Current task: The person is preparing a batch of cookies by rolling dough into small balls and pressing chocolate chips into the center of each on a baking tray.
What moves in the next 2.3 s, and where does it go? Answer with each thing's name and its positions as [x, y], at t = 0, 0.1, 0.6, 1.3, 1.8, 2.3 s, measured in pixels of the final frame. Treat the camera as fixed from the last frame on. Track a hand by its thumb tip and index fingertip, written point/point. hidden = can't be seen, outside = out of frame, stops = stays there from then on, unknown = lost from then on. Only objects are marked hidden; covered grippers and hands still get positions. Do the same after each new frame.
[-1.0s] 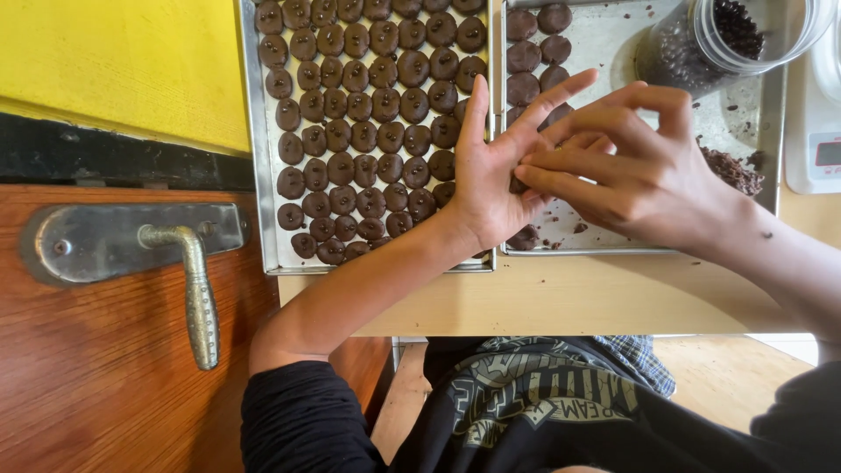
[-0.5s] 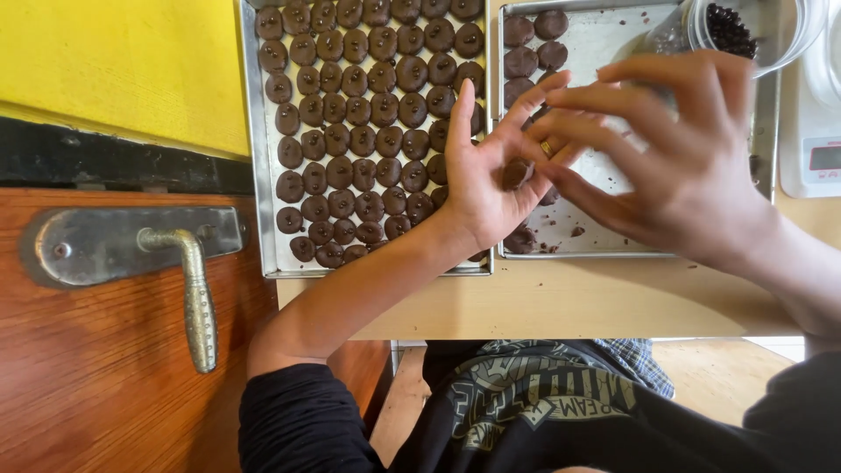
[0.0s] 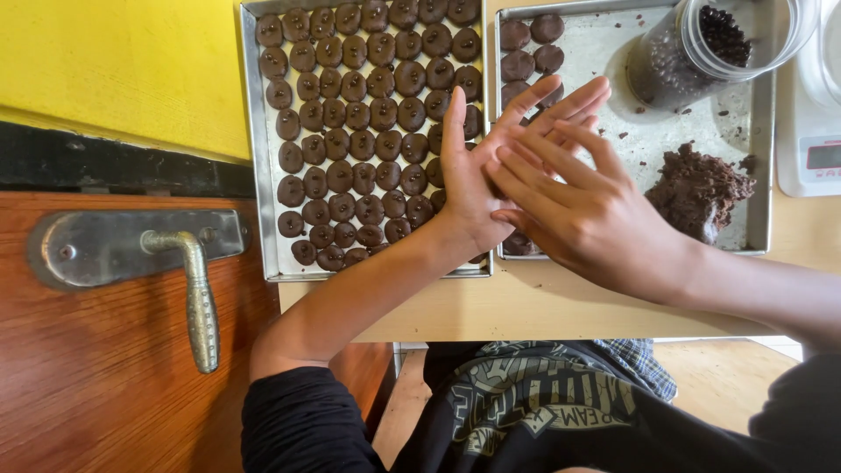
small chocolate dough ball: hidden hidden hidden [529, 181] [529, 170] [529, 160]
left hand: [456, 86]/[559, 79] [453, 86]/[560, 77] [440, 80]/[565, 68] [447, 75]/[598, 72] [449, 76]/[598, 78] [465, 78]/[609, 94]
right hand: [500, 219]/[488, 170] [508, 217]/[487, 186] [509, 272]/[490, 215] [587, 279]/[537, 187] [551, 313]/[499, 220] [530, 163]/[508, 117]

